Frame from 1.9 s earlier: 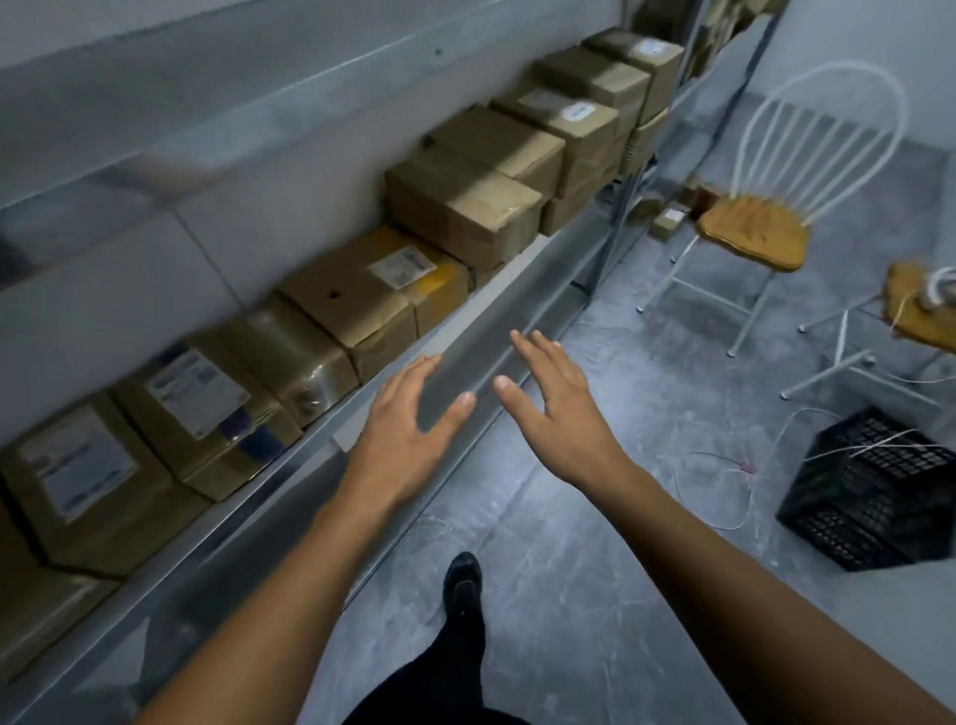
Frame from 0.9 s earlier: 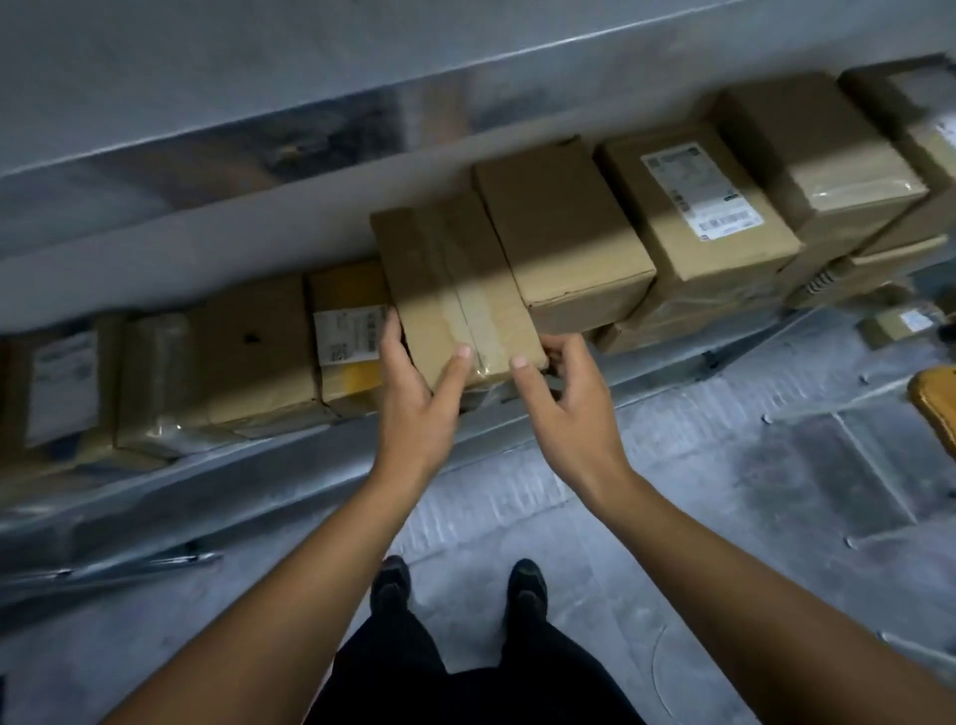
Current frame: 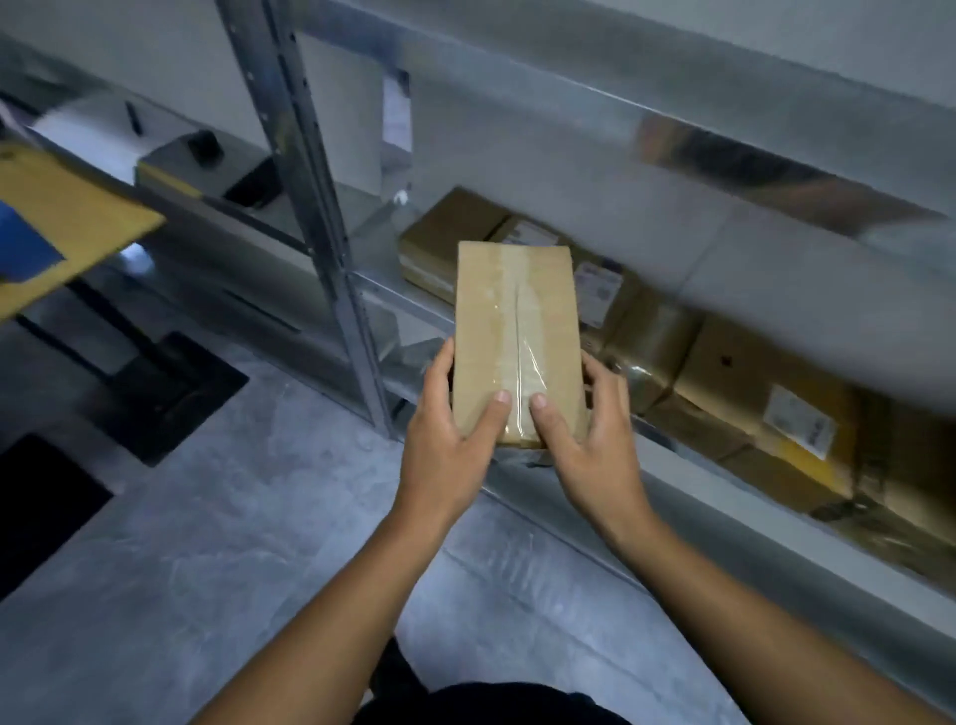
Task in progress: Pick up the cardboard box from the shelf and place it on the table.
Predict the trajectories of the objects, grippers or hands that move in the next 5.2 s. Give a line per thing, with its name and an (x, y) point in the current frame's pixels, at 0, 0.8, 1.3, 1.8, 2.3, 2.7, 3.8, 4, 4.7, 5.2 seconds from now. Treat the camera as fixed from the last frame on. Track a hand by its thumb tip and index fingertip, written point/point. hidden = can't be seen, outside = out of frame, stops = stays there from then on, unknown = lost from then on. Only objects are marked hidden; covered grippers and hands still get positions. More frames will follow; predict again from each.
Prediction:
cardboard box with tape along its top seam: (517, 341) outside outside outside outside outside outside stops
left hand: (505, 393)/(463, 338) outside outside outside outside outside outside (5, 150)/(45, 126) (359, 491)/(430, 425) (725, 545)/(758, 482)
right hand: (537, 397)/(569, 347) outside outside outside outside outside (1, 146)/(60, 131) (66, 168)/(139, 155) (396, 541)/(503, 538) (794, 610)/(891, 626)

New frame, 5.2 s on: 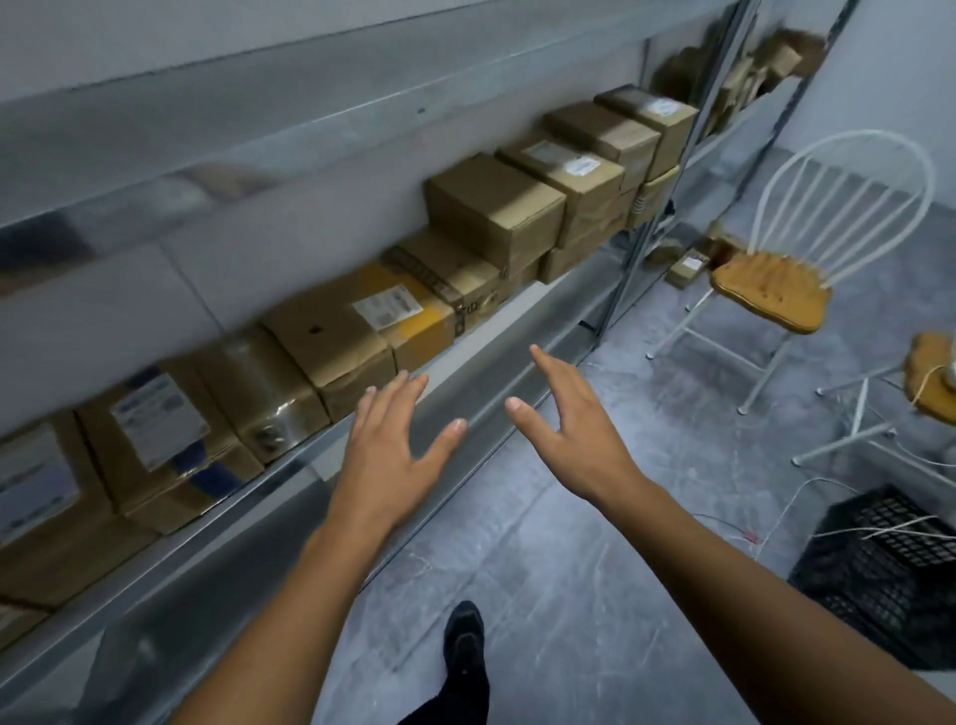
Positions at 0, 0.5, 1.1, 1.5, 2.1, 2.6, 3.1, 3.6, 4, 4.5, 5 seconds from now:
plain cardboard box with a creased top: (496, 209) (496, 209) (499, 202) (498, 197) (472, 221) (190, 535) hidden hidden hidden hidden hidden
left hand: (459, 420)/(422, 367) (511, 246)/(480, 224) (523, 203)/(481, 204) (526, 199)/(486, 204) (495, 224)/(447, 226) (239, 595)/(125, 661) unknown
right hand: (512, 397)/(533, 343) (545, 217)/(558, 202) (558, 205)/(570, 183) (561, 199)/(558, 190) (530, 232)/(533, 211) (285, 536)/(253, 461) unknown

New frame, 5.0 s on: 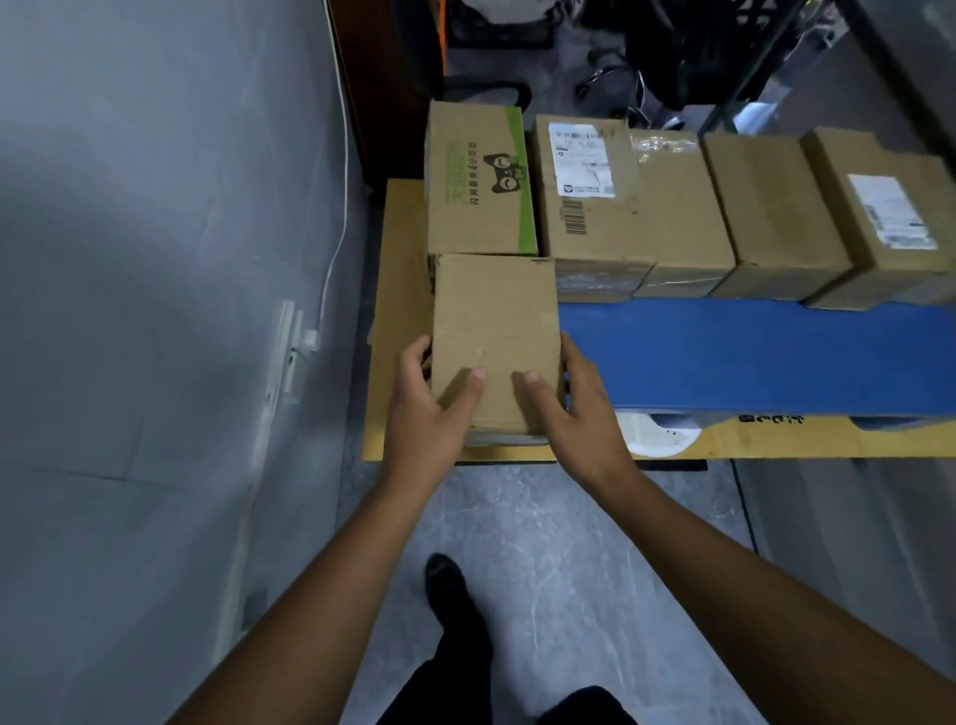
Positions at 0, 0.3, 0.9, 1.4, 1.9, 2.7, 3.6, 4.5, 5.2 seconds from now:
plain cardboard box with a creased top: (496, 344) (491, 342) hidden hidden hidden hidden hidden (474, 340) (474, 340)
left hand: (481, 372)/(439, 340) (491, 393)/(426, 339) outside unknown
right hand: (528, 371)/(555, 328) (577, 390)/(609, 348) outside unknown

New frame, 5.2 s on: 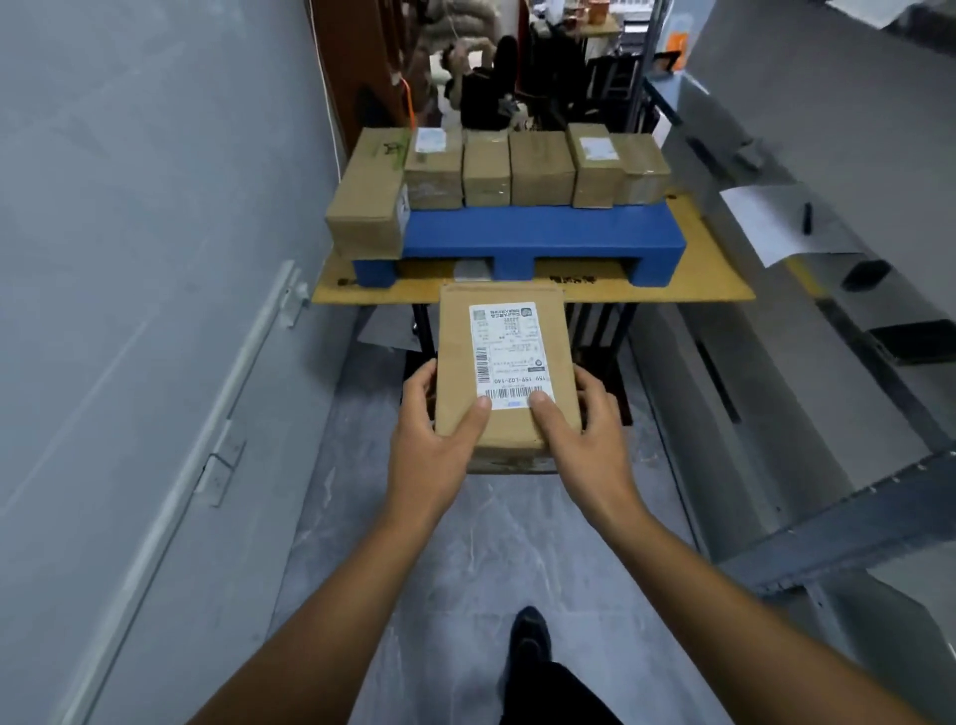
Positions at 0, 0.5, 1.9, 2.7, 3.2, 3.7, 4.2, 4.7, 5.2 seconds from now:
plain cardboard box with a creased top: (367, 214) (367, 214) (367, 214) (367, 214) (367, 214) (367, 214) (364, 204) (361, 189) (357, 177)
cardboard box with a white shipping label: (506, 371) (449, 223) (429, 190) (425, 185) stops
left hand: (486, 400)/(444, 359) (435, 234)/(403, 218) (391, 199)/(376, 195) (385, 217)/(364, 201) (380, 211)/(355, 194) (351, 197)/(323, 183) (345, 214)/(325, 193) (347, 208)/(329, 189) (349, 205)/(332, 187)
right hand: (535, 392)/(564, 360) (469, 226)/(486, 210) (438, 185)/(458, 190) (439, 182)/(457, 184) (440, 174)/(464, 177) (372, 200)/(390, 179) (368, 215)/(395, 190) (374, 212)/(397, 181) (377, 211)/(396, 180)

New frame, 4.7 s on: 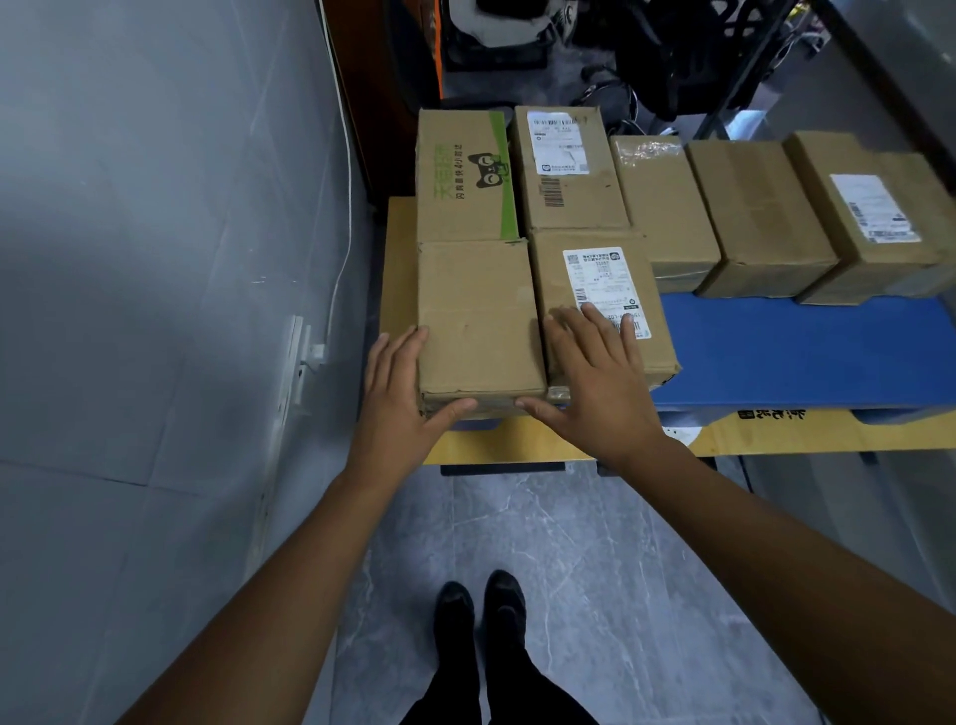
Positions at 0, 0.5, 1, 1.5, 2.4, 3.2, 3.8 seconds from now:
left hand: (472, 396)/(417, 328) (473, 385)/(421, 320) (477, 394)/(422, 320) (731, 566)/(695, 444) unknown
right hand: (520, 395)/(555, 318) (521, 385)/(551, 311) (532, 401)/(566, 330) (820, 557)/(915, 510) unknown

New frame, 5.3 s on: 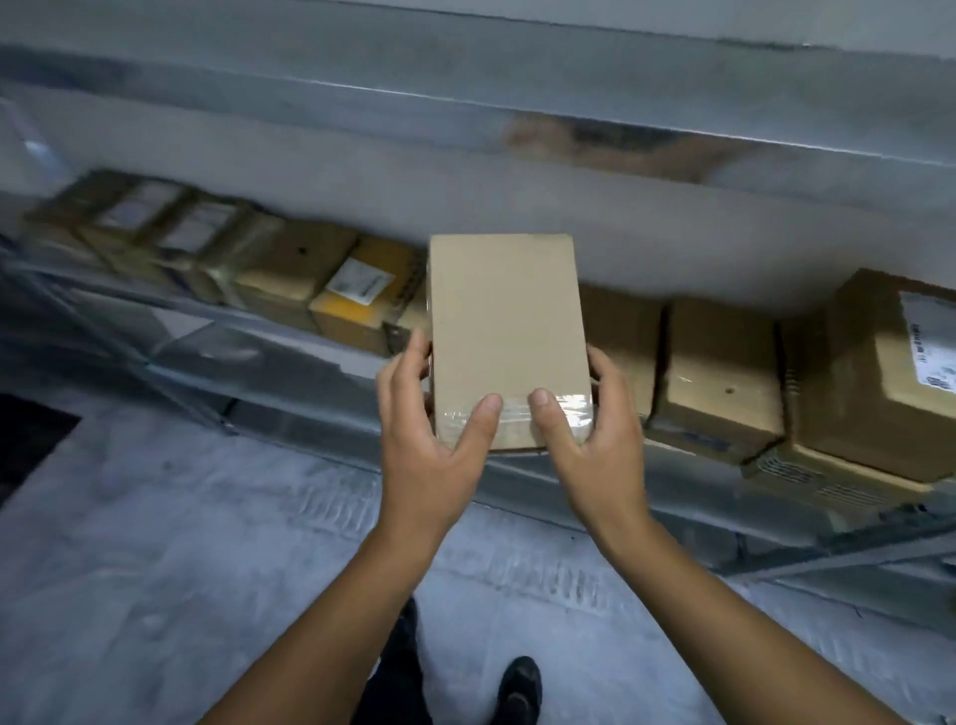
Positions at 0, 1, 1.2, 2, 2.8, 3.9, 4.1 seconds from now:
cardboard box with clear tape across one end: (508, 339) outside outside outside outside outside outside
left hand: (494, 396)/(423, 328) outside outside outside outside outside outside
right hand: (541, 393)/(576, 343) outside outside outside outside outside outside

